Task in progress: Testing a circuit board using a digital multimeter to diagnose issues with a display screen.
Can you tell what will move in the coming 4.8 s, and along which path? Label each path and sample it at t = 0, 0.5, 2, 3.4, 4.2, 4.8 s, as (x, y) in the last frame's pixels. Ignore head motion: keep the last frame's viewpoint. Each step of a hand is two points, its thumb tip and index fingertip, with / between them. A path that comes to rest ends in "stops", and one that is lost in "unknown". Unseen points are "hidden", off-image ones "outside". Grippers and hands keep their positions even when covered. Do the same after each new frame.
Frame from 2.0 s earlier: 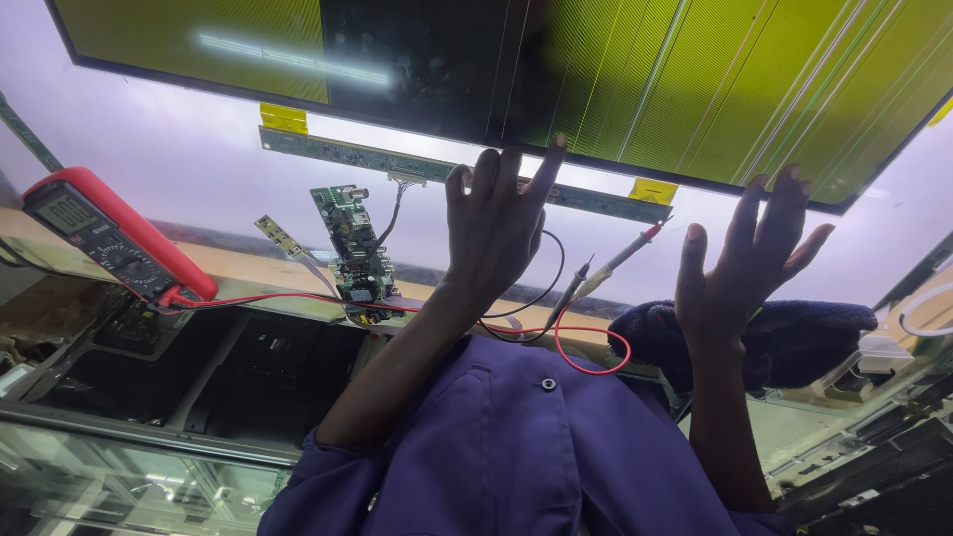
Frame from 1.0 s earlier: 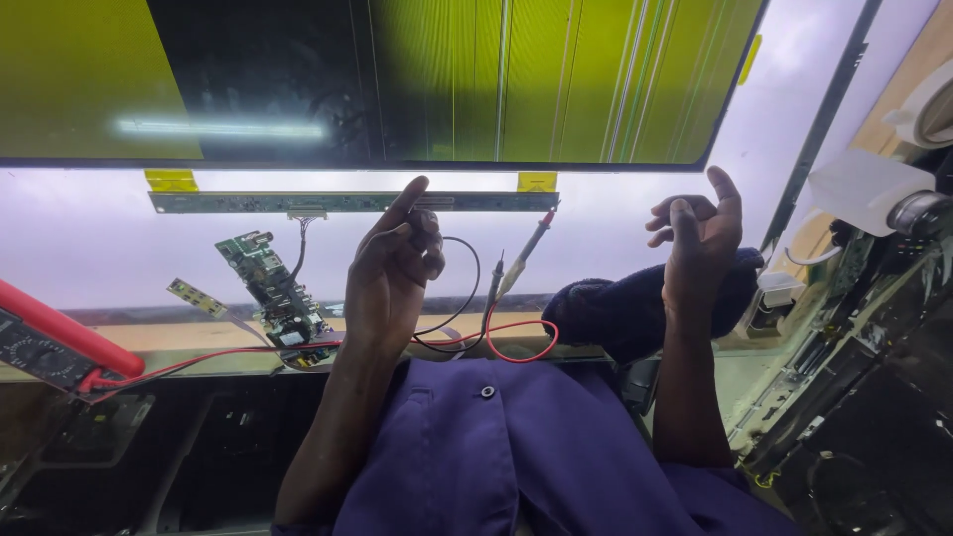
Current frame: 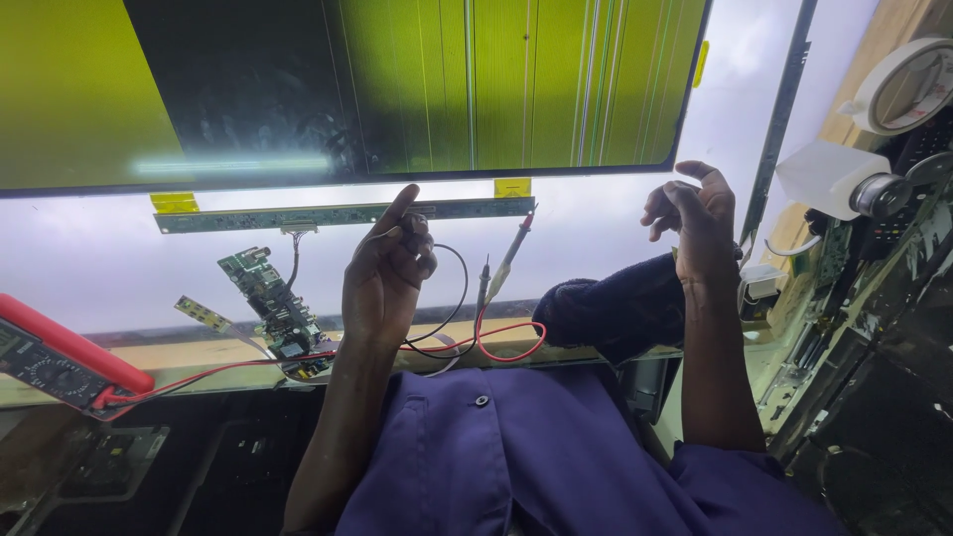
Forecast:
LCD display panel with yellow-green striped screen: (343, 82) (343, 82) (318, 117) (289, 136) (283, 145) (229, 200)
left hand: (398, 236)/(411, 189) (417, 232)/(425, 192) (403, 200)/(407, 190) (412, 210)/(401, 183) (408, 214)/(396, 157) (364, 207)/(406, 250)
right hand: (671, 186)/(677, 166) (671, 188)/(680, 175) (680, 169)/(676, 181) (684, 171)/(678, 188) (681, 173)/(675, 188) (701, 190)/(695, 197)

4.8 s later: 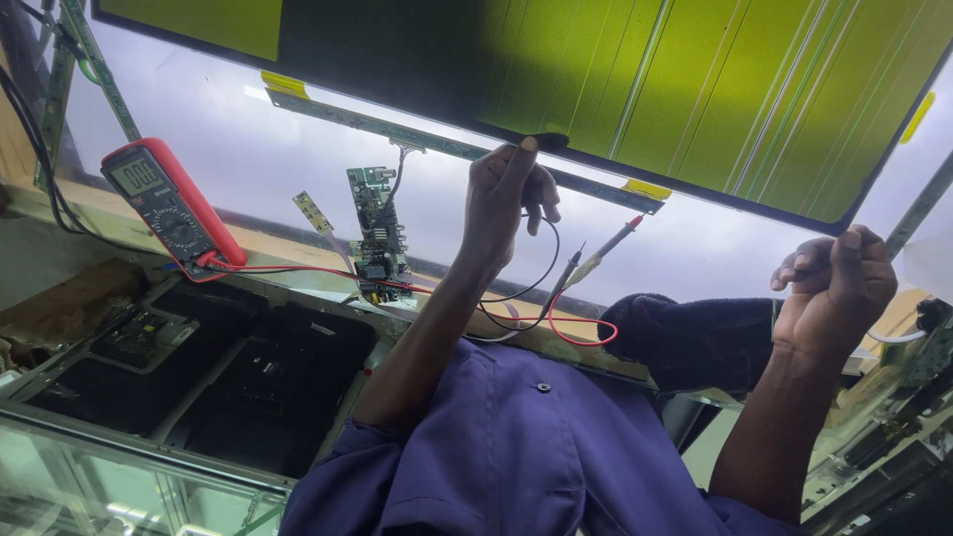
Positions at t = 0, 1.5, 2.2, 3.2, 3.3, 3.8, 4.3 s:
LCD display panel with yellow-green striped screen: (521, 60) (521, 65) outside stops
left hand: (535, 142)/(554, 195) (545, 153)/(559, 186) (550, 156)/(567, 156) (563, 243)/(573, 232) (552, 265)/(563, 254) (504, 304)/(512, 305) (540, 382)/(538, 377)
right hand: (844, 232)/(833, 239) (819, 219)/(817, 219) (801, 219)/(808, 208) (797, 224)/(809, 206) (794, 228)/(813, 204) (800, 234)/(822, 208) (823, 230)/(834, 206)

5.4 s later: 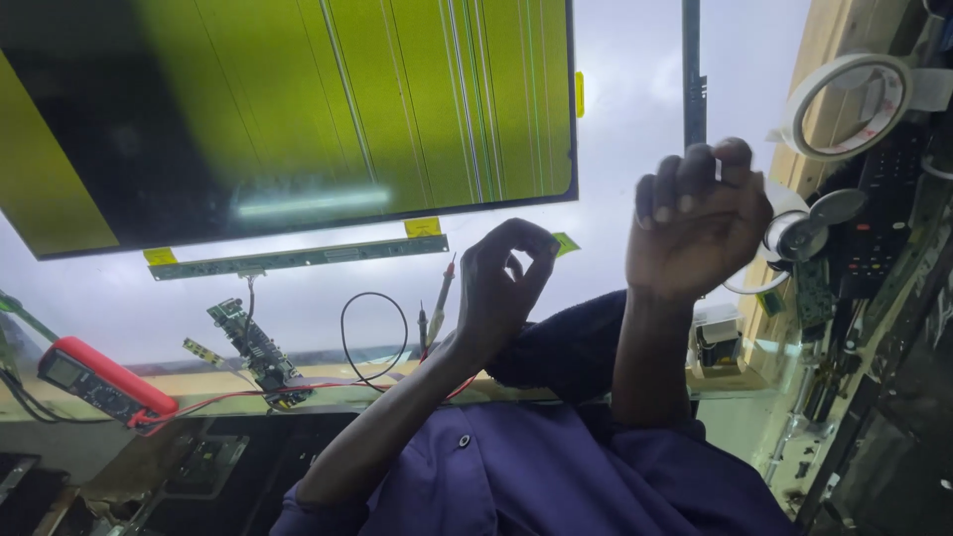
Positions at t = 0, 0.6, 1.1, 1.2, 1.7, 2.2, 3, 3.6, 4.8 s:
small yellow-green flex chip film: (563, 244) (664, 117) stops
left hand: (559, 244)/(553, 243) (568, 148)/(588, 87) (557, 154)/(584, 89) (557, 147)/(583, 83) (587, 138)/(585, 68) (568, 147)/(586, 73) outside outside unknown
right hand: (755, 181)/(722, 149) (614, 133)/(593, 129) (602, 113)/(589, 98) (602, 113)/(589, 99) (602, 112)/(590, 98) (609, 112)/(595, 98) (610, 124)/(599, 112) stops

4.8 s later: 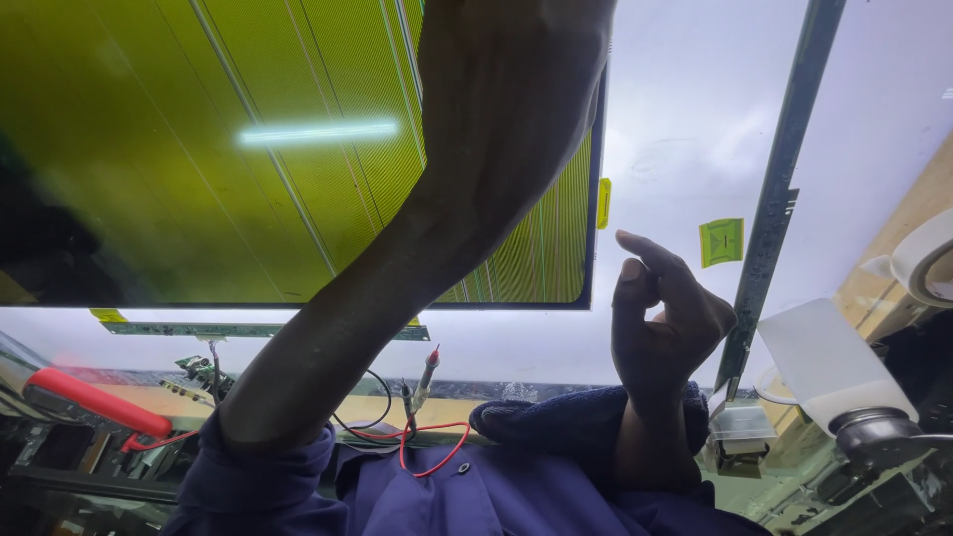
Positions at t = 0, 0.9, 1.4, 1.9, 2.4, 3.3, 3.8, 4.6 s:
right hand: (640, 259)/(626, 240) (634, 256)/(623, 239) (632, 263)/(611, 253) (606, 274)/(580, 265) (609, 252)/(586, 247) (624, 327)/(615, 286) (625, 317)/(587, 293) (633, 311)/(610, 286)

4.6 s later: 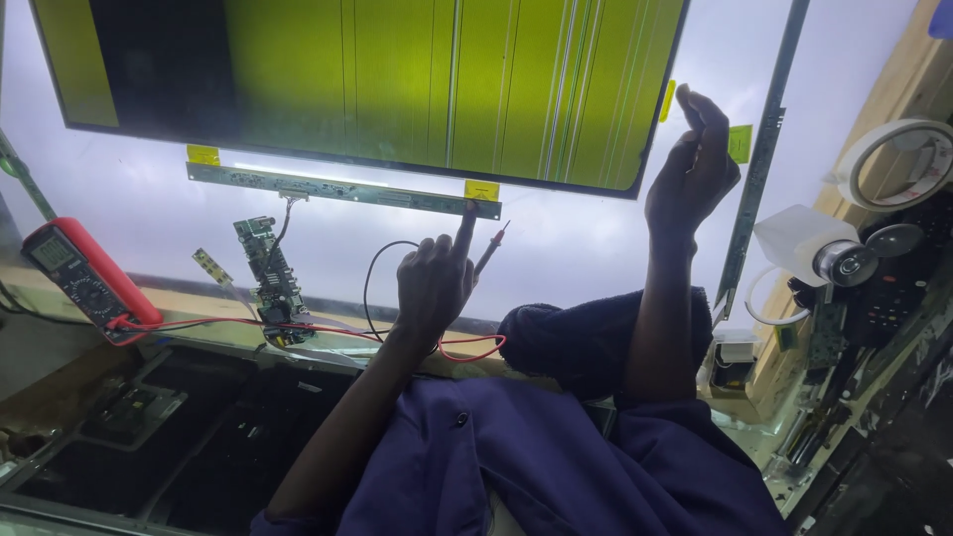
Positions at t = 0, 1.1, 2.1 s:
left hand: (459, 257)/(470, 206) (459, 254)/(453, 210) (462, 255)/(451, 210)

